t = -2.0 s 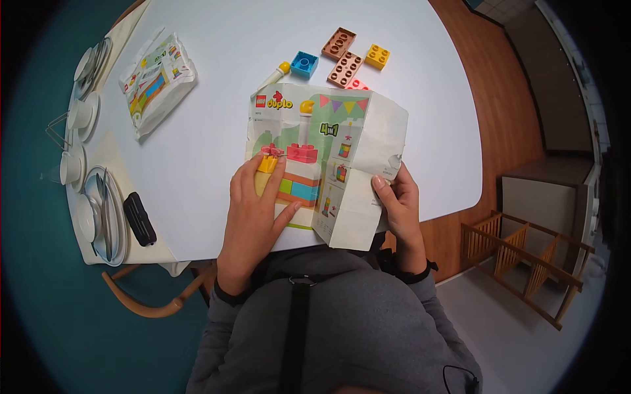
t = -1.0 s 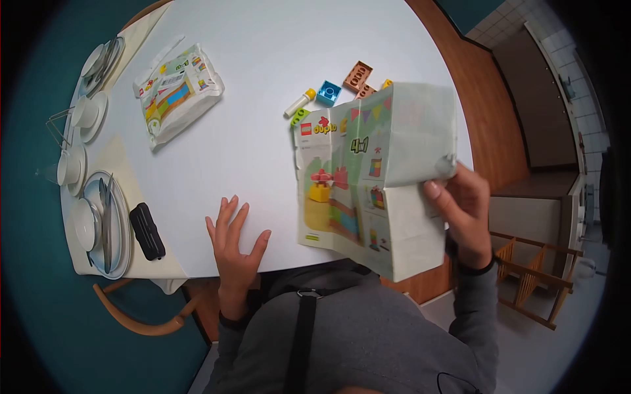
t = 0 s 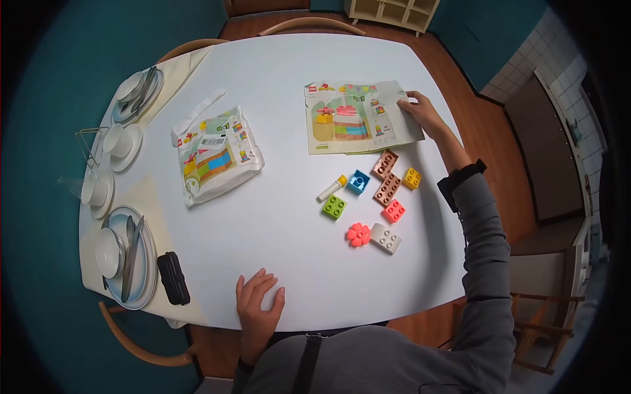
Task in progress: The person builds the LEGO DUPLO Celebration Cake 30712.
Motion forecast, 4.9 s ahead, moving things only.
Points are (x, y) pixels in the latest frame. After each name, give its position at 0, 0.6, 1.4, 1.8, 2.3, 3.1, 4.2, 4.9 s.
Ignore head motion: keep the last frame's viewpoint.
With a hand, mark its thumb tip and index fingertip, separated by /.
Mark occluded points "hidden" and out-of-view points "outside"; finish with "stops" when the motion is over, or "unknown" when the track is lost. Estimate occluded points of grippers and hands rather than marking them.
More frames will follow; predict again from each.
brown 2x4 plate: (385, 164) (385, 164) (385, 164) (381, 172) (374, 190) (372, 189) (350, 268) (360, 263)
white rounded brick: (385, 238) (385, 238) (385, 238) (385, 238) (385, 238) (385, 238) (385, 238) (376, 224)
right hand: (398, 98)/(400, 94) (401, 106)/(405, 97) (402, 113)/(411, 101) (384, 181)/(386, 154) (388, 200)/(389, 174) (382, 193)/(387, 183) (354, 275)/(361, 265) (397, 232)/(386, 214)

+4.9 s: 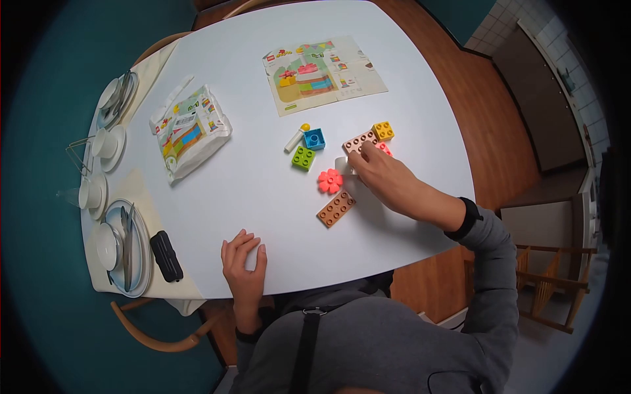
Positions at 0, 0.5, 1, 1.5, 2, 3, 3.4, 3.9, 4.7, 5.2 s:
blue 2x2 brick: (314, 140) (314, 140) (314, 140) (314, 140) (328, 150) (332, 154) (321, 151) (300, 129) (312, 178) (321, 194)
white rounded brick: (345, 165) (362, 159) stops
right hand: (373, 174)/(357, 155) (399, 148)/(395, 121) (387, 162)/(374, 130) (380, 160)/(379, 129) (386, 163)/(382, 136) (378, 163)/(370, 144) (373, 164)/(364, 142) (360, 180)/(355, 175) (353, 199)/(353, 184) (357, 205)/(354, 188)

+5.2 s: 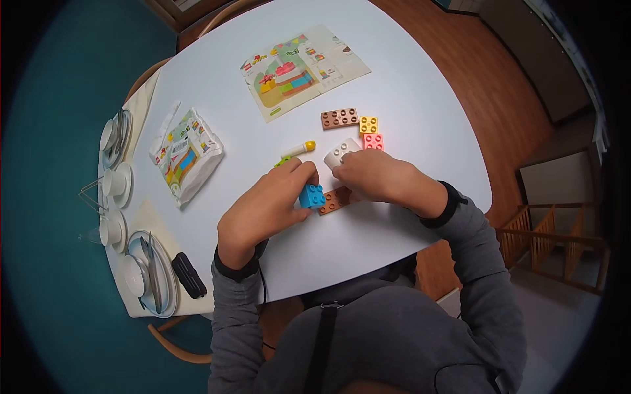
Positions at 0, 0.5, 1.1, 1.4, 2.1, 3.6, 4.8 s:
blue 2x2 brick: (312, 196) (308, 199) (310, 196) (311, 206) (318, 204) (323, 208) (319, 211)
coral pink flower piece: (332, 179) (332, 179) (309, 158) stops
left hand: (306, 207)/(310, 181) (301, 204)/(311, 177) (304, 206)/(310, 176) (305, 217)/(309, 182) (314, 217)/(315, 188) (320, 217)/(323, 188) (319, 223)/(314, 191)
right hand: (357, 197)/(351, 180) (355, 196)/(349, 177) (352, 192)/(345, 172) (353, 193)/(347, 173) (350, 195)/(346, 177) (344, 196)/(342, 178) (337, 200)/(335, 187)

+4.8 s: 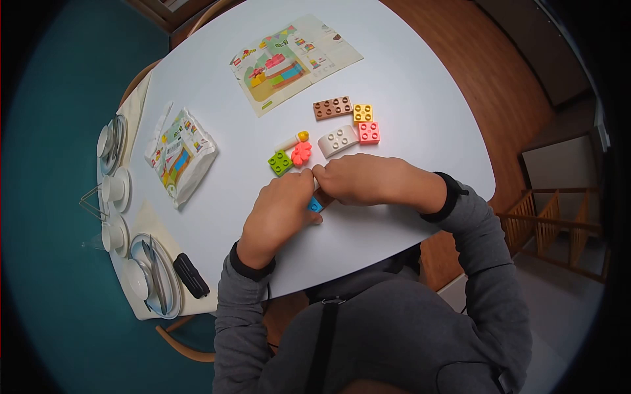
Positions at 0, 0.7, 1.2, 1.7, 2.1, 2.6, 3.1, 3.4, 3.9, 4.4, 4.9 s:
coral pink 2x2 brick: (368, 133) (368, 133) (365, 135) (363, 138) (361, 164) (349, 177) (333, 185) (324, 189) (325, 191) (326, 190) (328, 187)
right hand: (333, 193)/(329, 180) (332, 197)/(337, 187) (361, 176)/(355, 155) (378, 133)/(366, 122) (355, 157)/(371, 149) (359, 182)/(357, 163) (349, 177)/(337, 162) (338, 182)/(331, 169) (340, 186)/(331, 173) (337, 185)/(332, 175) (353, 175)/(350, 153)

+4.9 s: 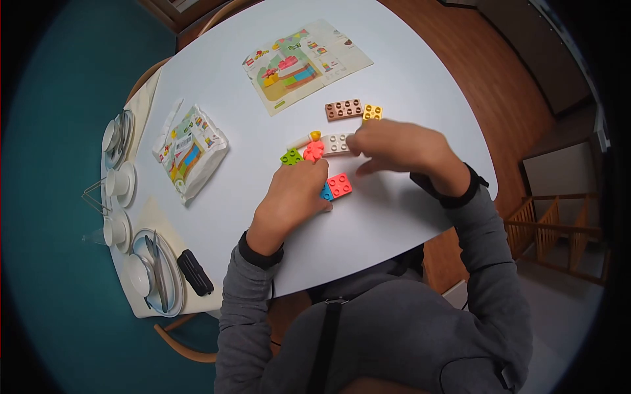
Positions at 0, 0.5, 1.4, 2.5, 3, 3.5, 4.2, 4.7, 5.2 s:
lime green 2x2 brick: (291, 158) (291, 158) (291, 158) (297, 159) (297, 167) (322, 180) (323, 180) (329, 179) (323, 183)
yellow 2x2 brick: (373, 113) (370, 116) (346, 175) (341, 179) (337, 177) (338, 176) (340, 174) (345, 173) (348, 179)
white rounded brick: (338, 144) (338, 144) (338, 144) (338, 144) (338, 144) (338, 144) (338, 144) (335, 143) (336, 167)
left hand: (325, 204)/(319, 176) (328, 204)/(320, 176) (321, 200)/(315, 176) (295, 176)/(290, 147) (293, 181)/(289, 156) (317, 192)/(318, 166) (319, 193)/(318, 166) (324, 191)/(322, 166) (319, 198)/(315, 164)
right hand: (364, 173)/(362, 152) (378, 128)/(381, 103) (365, 162)/(359, 157) (361, 171)/(356, 168) (356, 169)/(350, 164) (351, 168)/(343, 161) (356, 151)/(358, 143) (353, 150)/(352, 134) (367, 159)/(361, 150)

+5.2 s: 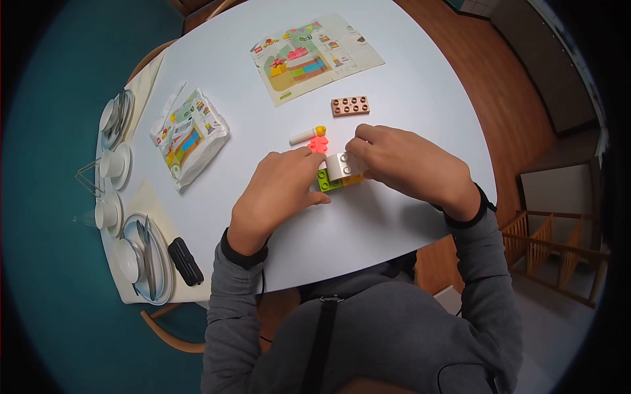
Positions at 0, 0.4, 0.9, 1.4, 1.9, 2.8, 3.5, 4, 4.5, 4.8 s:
lime green 2x2 brick: (325, 180) hidden hidden hidden hidden hidden hidden hidden hidden (317, 168)
white rounded brick: (341, 165) (331, 175) (331, 176) (331, 175) (331, 175) (333, 175) (333, 175) (332, 175) (331, 166) (334, 156)
right hand: (374, 161)/(369, 151) (362, 169)/(356, 159) (360, 175)/(355, 164) (360, 173)/(352, 162) (359, 173)/(349, 162) (356, 172)/(351, 160) (357, 172)/(352, 159) (353, 178)/(351, 159) (357, 174)/(347, 154) (359, 168)/(354, 146)

